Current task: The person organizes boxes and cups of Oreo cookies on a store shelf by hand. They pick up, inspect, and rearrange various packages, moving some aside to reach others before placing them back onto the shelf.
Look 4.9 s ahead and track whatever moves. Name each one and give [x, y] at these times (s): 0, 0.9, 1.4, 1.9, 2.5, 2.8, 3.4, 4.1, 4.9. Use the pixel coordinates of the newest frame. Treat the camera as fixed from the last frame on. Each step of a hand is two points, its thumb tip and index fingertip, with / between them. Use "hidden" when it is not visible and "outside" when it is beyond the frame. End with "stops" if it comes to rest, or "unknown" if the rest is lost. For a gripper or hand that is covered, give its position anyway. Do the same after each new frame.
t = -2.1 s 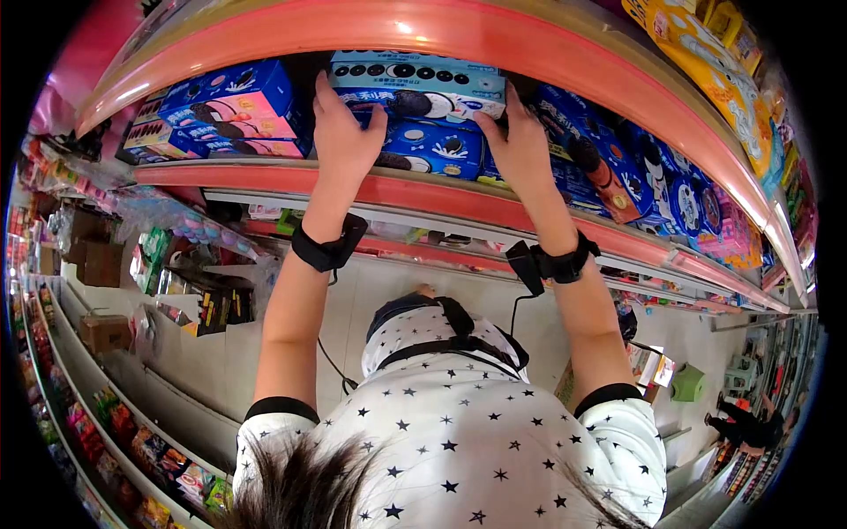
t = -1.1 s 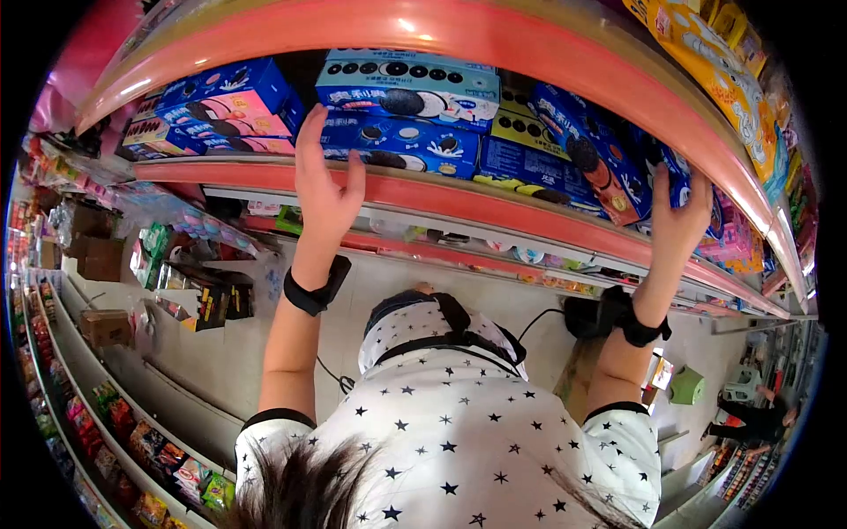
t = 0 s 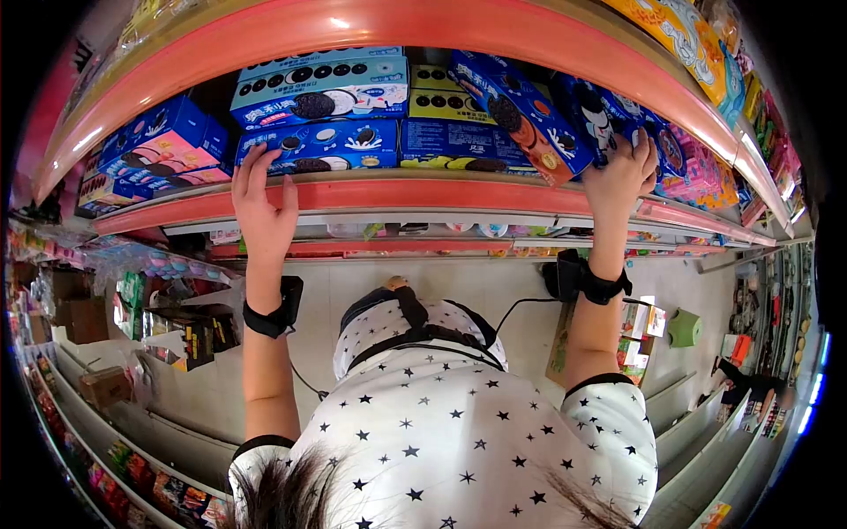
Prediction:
light blue Oreo box: [590, 119] [438, 238] [372, 212] [318, 126] [323, 124] [325, 121] [325, 126] [316, 131] [318, 125]
blue and brown chocolate Oreo box: [517, 115] [517, 115] [517, 115] [517, 115] [517, 115] [517, 115] [517, 115] [517, 115] [515, 247]
left hand: [283, 175]/[276, 149] [368, 269]/[352, 187] [322, 246]/[294, 188] [267, 149]/[238, 122] [289, 148]/[244, 102] [294, 149]/[244, 104] [276, 147]/[231, 106] [215, 90]/[237, 77] [427, 272]/[408, 167]
right hand: [589, 152]/[621, 132] [516, 254]/[518, 260] [432, 226]/[452, 164] [367, 140]/[390, 75] [430, 26]/[437, 12] [380, 2]/outside [381, 31]/[388, 23] [411, 65]/[421, 29] [555, 286]/[588, 225]

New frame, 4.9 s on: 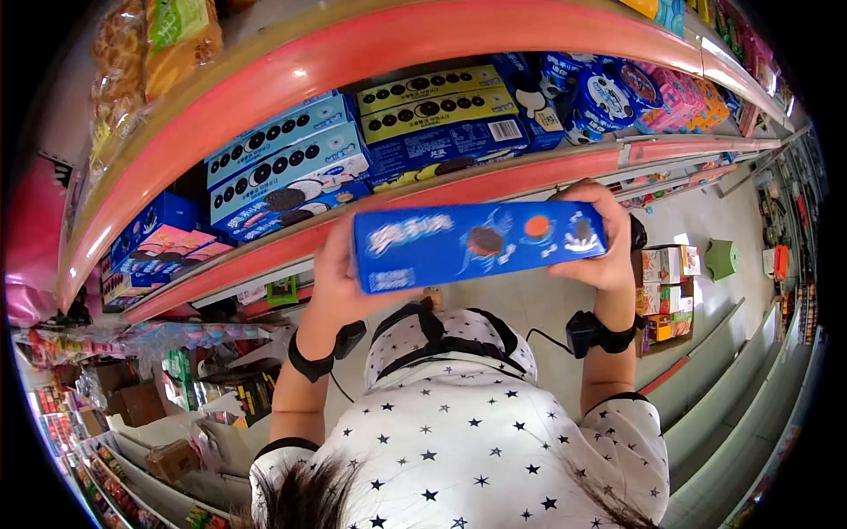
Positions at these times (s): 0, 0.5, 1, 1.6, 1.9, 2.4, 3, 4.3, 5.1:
blue and brown chocolate Oreo box: [479, 243] [401, 292] [397, 316] [393, 334] [378, 340] [358, 344] [342, 346] [337, 321] [340, 310]
blue vanilla Oreo box: [532, 103] [532, 103] [528, 99] [524, 91] [529, 89] [442, 89] [236, 180] [252, 171] [251, 169]
left hand: [415, 287]/[369, 196] [345, 326]/[311, 281] [351, 357]/[320, 314] [360, 367]/[328, 329] [355, 371]/[322, 334] [357, 369]/[324, 335] [348, 372]/[315, 345] [335, 349]/[304, 327] [334, 342]/[303, 319]
right hand: [544, 267]/[560, 194] [545, 144]/[557, 105] [532, 133]/[551, 95] [528, 129]/[553, 94] [548, 127]/[574, 92] [494, 117]/[518, 78] [340, 130]/[292, 126] [328, 169]/[315, 104] [336, 151]/[336, 90]

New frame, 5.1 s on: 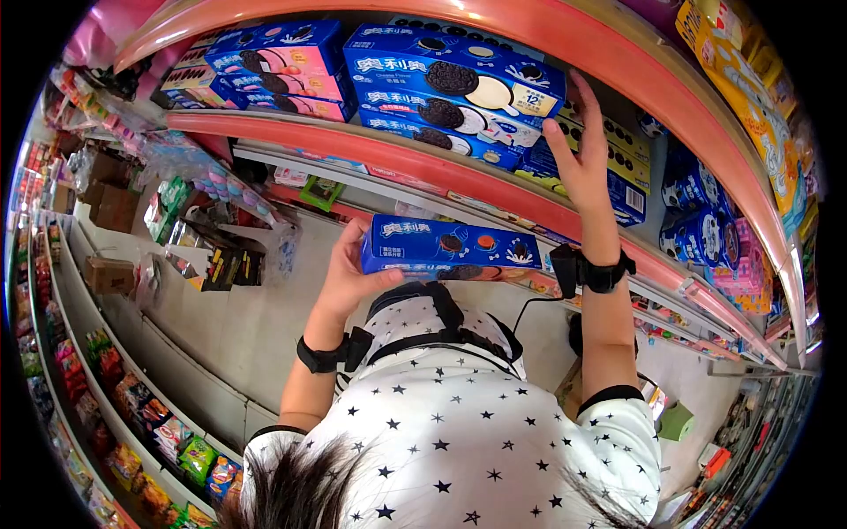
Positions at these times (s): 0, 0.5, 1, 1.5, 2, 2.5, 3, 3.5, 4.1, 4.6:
blue and brown chocolate Oreo box: [451, 247] [462, 241] [457, 247] [463, 243] [511, 248] [538, 247] [522, 287] [511, 274] [506, 275] [495, 265]
blue and green Oreo box: [613, 156] [613, 156] [613, 156] [613, 156] [613, 156] [613, 156] [613, 156] [587, 134] [586, 137] [585, 141]
blue and green Oreo box: [619, 134] [619, 134] [619, 134] [619, 134] [619, 134] [619, 134] [619, 134] [619, 134] [619, 134] [601, 113]
left hand: [403, 271]/[383, 231] [411, 262]/[393, 219] [408, 266]/[389, 225] [400, 269]/[382, 214] [432, 226]/[439, 199] [466, 210]/[476, 206] [445, 256]/[459, 240] [425, 252]/[443, 238] [422, 253]/[438, 238] [408, 250]/[423, 234]
right hand: [539, 121]/[569, 78] [528, 142]/[549, 110] [525, 147]/[546, 112] [555, 221]/[542, 190] [579, 244]/[559, 225] [631, 242]/[610, 232] [613, 183]/[634, 157] [619, 151]/[636, 130] [644, 185]/[632, 144] [650, 124]/[640, 86]

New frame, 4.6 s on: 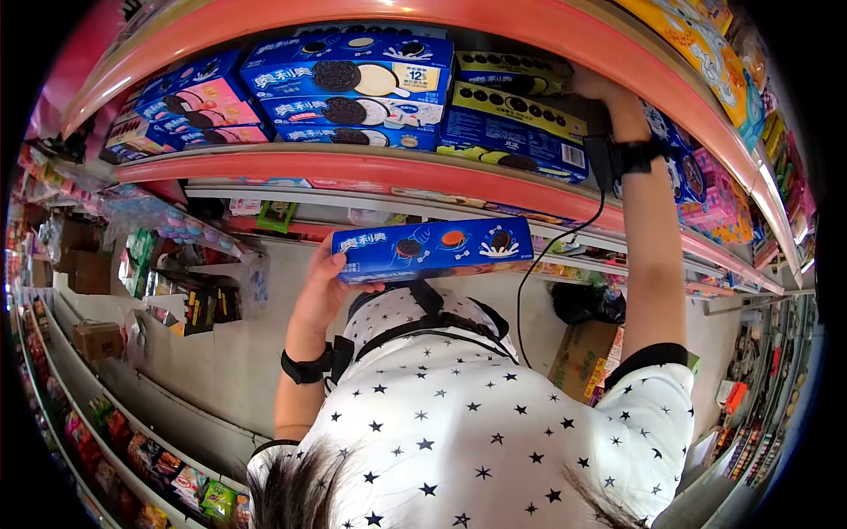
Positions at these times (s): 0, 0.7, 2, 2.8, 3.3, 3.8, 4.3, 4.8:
blue and brown chocolate Oreo box: [433, 249] [453, 229] [541, 295] [550, 288] [526, 276] [525, 265] [517, 277] [519, 299]
blue and green Oreo box: [513, 143] [513, 143] [527, 145] [591, 124] [533, 122] [536, 145] [536, 145] [528, 141]
blue and green Oreo box: [519, 108] [519, 108] [519, 108] [519, 108] [519, 108] [519, 108] [519, 108] [548, 110]
blue and green Oreo box: [513, 71] [522, 79] [522, 79] [522, 79] [522, 79] [522, 79] [522, 79] [568, 96]
left hand: [339, 251]/[357, 233] [368, 233]/[377, 206] [523, 161]/[545, 115] [606, 124]/[599, 69] [524, 130]/[495, 95] [476, 154]/[471, 120] [497, 125]/[515, 103] [548, 156]/[576, 86]
right hand: [578, 75]/[560, 39] [580, 123]/[580, 92] [595, 314]/[562, 287] [599, 312]/[566, 284] [588, 288]/[549, 233] [589, 282]/[548, 224] [578, 292]/[540, 240] [577, 313]/[543, 261]

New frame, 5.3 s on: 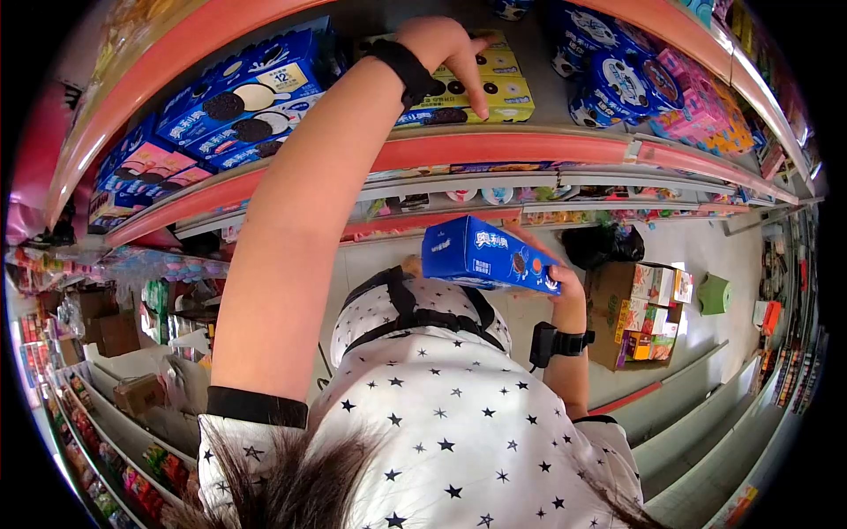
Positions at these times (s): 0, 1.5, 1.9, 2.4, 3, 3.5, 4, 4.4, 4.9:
blue and brown chocolate Oreo box: [490, 257] [476, 113] [500, 119] [483, 112] [481, 94] [458, 82] [445, 82] stops
blue and green Oreo box: [483, 63] [414, 59] [414, 59] [414, 59] [414, 59] hidden hidden hidden hidden
blue and green Oreo box: [487, 41] [429, 39] stops
left hand: [475, 105]/[476, 29] [385, 136]/[353, 87] [429, 166]/[401, 94] [383, 149]/[403, 108] [393, 107]/[378, 59] [384, 107]/[406, 65] [396, 103]/[408, 70] [453, 104]/[469, 67] [457, 100]/[457, 62]
right hand: [555, 270]/[511, 225] [534, 131]/[571, 61] [556, 122]/[540, 86] [592, 93]/[540, 69] [532, 111]/[557, 58] [513, 87]/[537, 53] [532, 104]/[551, 71] [593, 90]/[599, 66] outside

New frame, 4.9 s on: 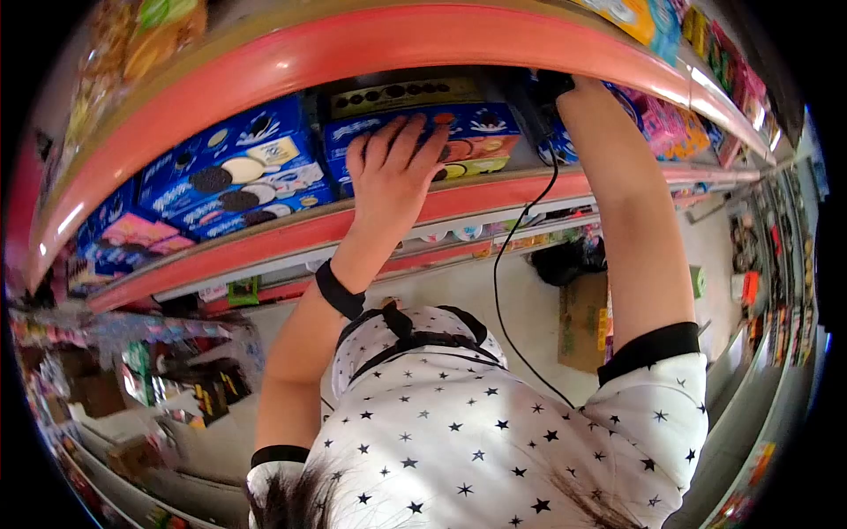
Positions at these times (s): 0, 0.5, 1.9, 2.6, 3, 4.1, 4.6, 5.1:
blue mini Oreo cup: [469, 55] [469, 55] [486, 72] [455, 95] [455, 95] [497, 74] [511, 81] [511, 81]
left hand: [437, 161]/[438, 125] [431, 161]/[436, 126] [420, 158]/[431, 129] stops
right hand: [469, 33]/[468, 6] [475, 18]/outside [531, 19]/outside [518, 41]/[525, 2] [518, 35]/[517, 1] [509, 93]/[479, 42] [550, 108]/[549, 52] [580, 151]/[625, 137]

